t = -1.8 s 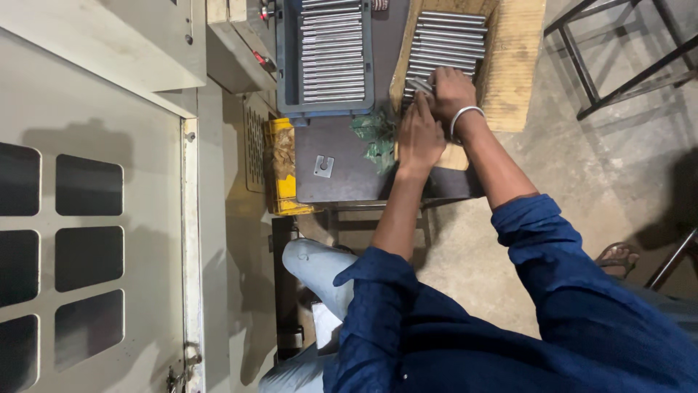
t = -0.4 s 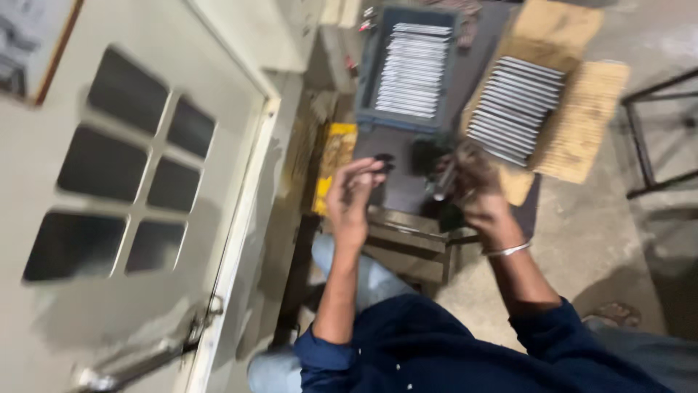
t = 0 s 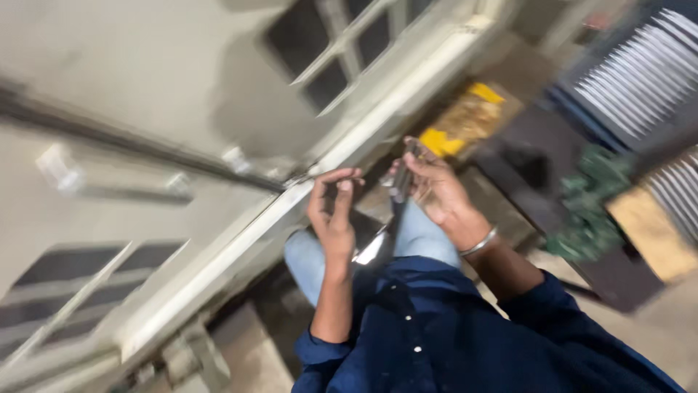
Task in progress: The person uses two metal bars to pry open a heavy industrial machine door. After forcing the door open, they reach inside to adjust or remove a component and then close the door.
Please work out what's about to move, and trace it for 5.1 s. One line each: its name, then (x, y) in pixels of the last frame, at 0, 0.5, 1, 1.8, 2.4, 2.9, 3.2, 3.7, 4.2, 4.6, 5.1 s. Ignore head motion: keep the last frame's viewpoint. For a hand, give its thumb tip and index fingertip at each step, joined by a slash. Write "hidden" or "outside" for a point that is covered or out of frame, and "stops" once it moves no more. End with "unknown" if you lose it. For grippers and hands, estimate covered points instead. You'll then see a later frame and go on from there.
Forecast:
sliding machine door with long handle: (87, 229) (87, 229) (87, 229) outside outside outside outside outside stops
sliding machine door with short handle: (273, 71) (273, 71) (273, 71) (277, 25) (266, 5) outside (261, 0) (250, 5) (263, 3) stops
steel rod: (399, 186) (300, 220) (330, 217) (247, 201) (242, 202) (245, 206) (248, 208) (244, 209) (252, 207) stops
steel rod: (405, 188) (293, 223) (271, 252) (155, 206) (165, 205) (162, 209) (163, 208) (170, 207) (166, 207) stops
left hand: (348, 182)/(349, 172) (263, 225)/(260, 205) (272, 240)/(247, 223) (152, 195)/(126, 176) (178, 188)/(141, 179) (175, 190)/(139, 177) (176, 189)/(140, 177) (183, 189)/(150, 176) (179, 191)/(143, 175) stops
right hand: (411, 156)/(405, 142) (287, 224)/(276, 187) (325, 210)/(324, 188) (240, 213)/(221, 184) (237, 211)/(221, 190) (236, 210)/(222, 190) (236, 215)/(223, 192) (232, 216)/(221, 194) (241, 209)/(228, 192) (242, 208)/(229, 192) (246, 205)/(229, 191)

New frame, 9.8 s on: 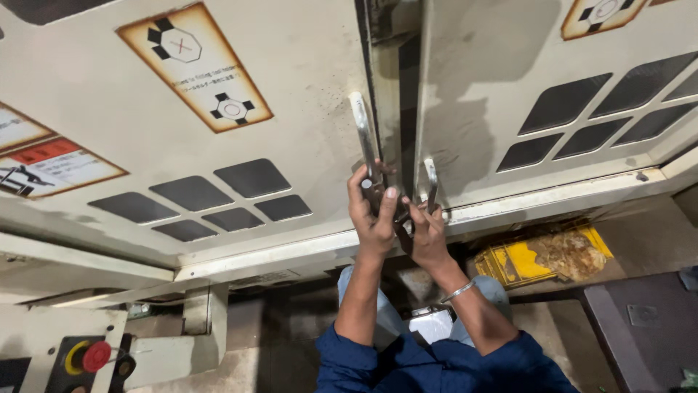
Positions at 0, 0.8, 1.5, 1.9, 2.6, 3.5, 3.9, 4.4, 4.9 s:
sliding machine door with long handle: (196, 126) (214, 122) (214, 121) (215, 119) (220, 124) stops
sliding machine door with short handle: (556, 98) (568, 104) (565, 106) (567, 104) (560, 108) stops

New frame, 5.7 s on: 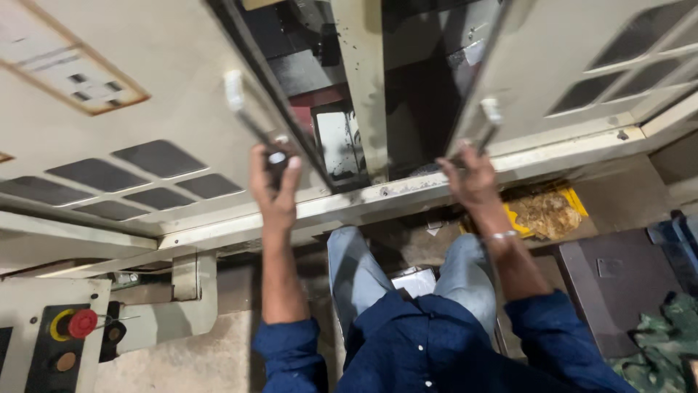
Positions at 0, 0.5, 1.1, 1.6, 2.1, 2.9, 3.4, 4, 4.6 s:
sliding machine door with long handle: (136, 120) (104, 200) (16, 178) stops
sliding machine door with short handle: (589, 71) (605, 103) hidden hidden hidden hidden hidden hidden hidden
steel rod: (462, 166) (593, 138) (373, 176) (270, 53) (305, 36) (275, 44) (249, 56) (229, 57) (229, 57)
steel rod: (277, 167) (148, 233) (298, 209) (319, 210) (316, 203) (316, 199) (317, 202) (313, 199) (352, 248)
machined steel rod: hidden (215, 44) (215, 44) (247, 57) (287, 19) (264, 29) (267, 51) (272, 82) (280, 205)
left hand: (294, 159)/(283, 152) (136, 212)/(108, 212) (313, 191)/(304, 187) (342, 192)/(335, 190) (336, 190)/(329, 183) (334, 192)/(329, 181) (337, 196)/(335, 189) (329, 187)/(321, 180) (362, 239)/(363, 230)
right hand: (440, 161)/(463, 142) (573, 136)/(626, 105) (363, 191)/(367, 154) (280, 35)/(270, 41) (296, 25)/(318, 20) (265, 38)/(300, 20) (260, 59)/(269, 45) (310, 47)/(300, 47) (347, 276)/(343, 251)

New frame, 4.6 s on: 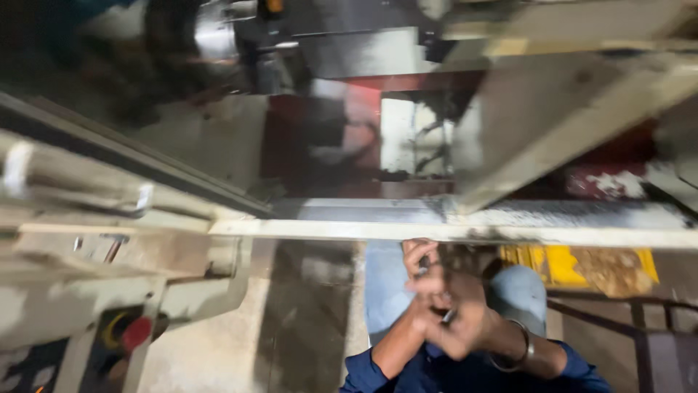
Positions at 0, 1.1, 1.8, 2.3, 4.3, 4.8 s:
steel rod: (425, 265) (621, 169) (639, 176) (608, 130) hidden hidden
machined steel rod: (445, 314) outside (554, 137) (527, 196) (527, 192) (535, 185)
machined steel rod: hidden outside (554, 139) (530, 200) (535, 194) (538, 186)
left hand: (439, 259)/(444, 250) outside (539, 149)/(528, 136) (519, 200)/(513, 194) (534, 203)/(524, 189) (530, 183)/(521, 184)
right hand: (423, 307)/(425, 278) (607, 177)/(615, 173) (616, 170)/(634, 170) (613, 112)/(669, 79) unknown

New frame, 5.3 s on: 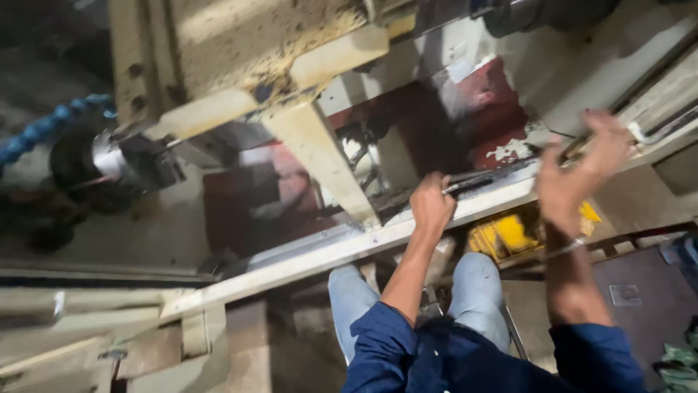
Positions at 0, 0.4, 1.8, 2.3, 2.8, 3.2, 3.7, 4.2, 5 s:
sliding machine door with long handle: (71, 300) (71, 300) (71, 300) (71, 300) (22, 247) (117, 191) (171, 169) (183, 165) (183, 165)
sliding machine door with short handle: (660, 109) hidden hidden hidden (593, 154) (524, 144) (438, 158) (446, 134) (446, 134)
machined steel rod: (456, 186) (406, 255) outside (40, 379) (127, 288) (246, 241) (279, 264) (391, 291) outside
machined steel rod: (464, 178) (446, 258) hidden hidden hidden (464, 189) (397, 234) (448, 280) outside
left hand: (446, 183)/(446, 178) (430, 254)/(430, 239) outside (37, 367)/outside (98, 268)/(82, 255) (263, 225)/(262, 199) (293, 247)/(291, 198) (398, 266)/(407, 269) (457, 279)/(464, 274)
right hand: (558, 142)/(582, 123) (455, 258)/(448, 227) unknown

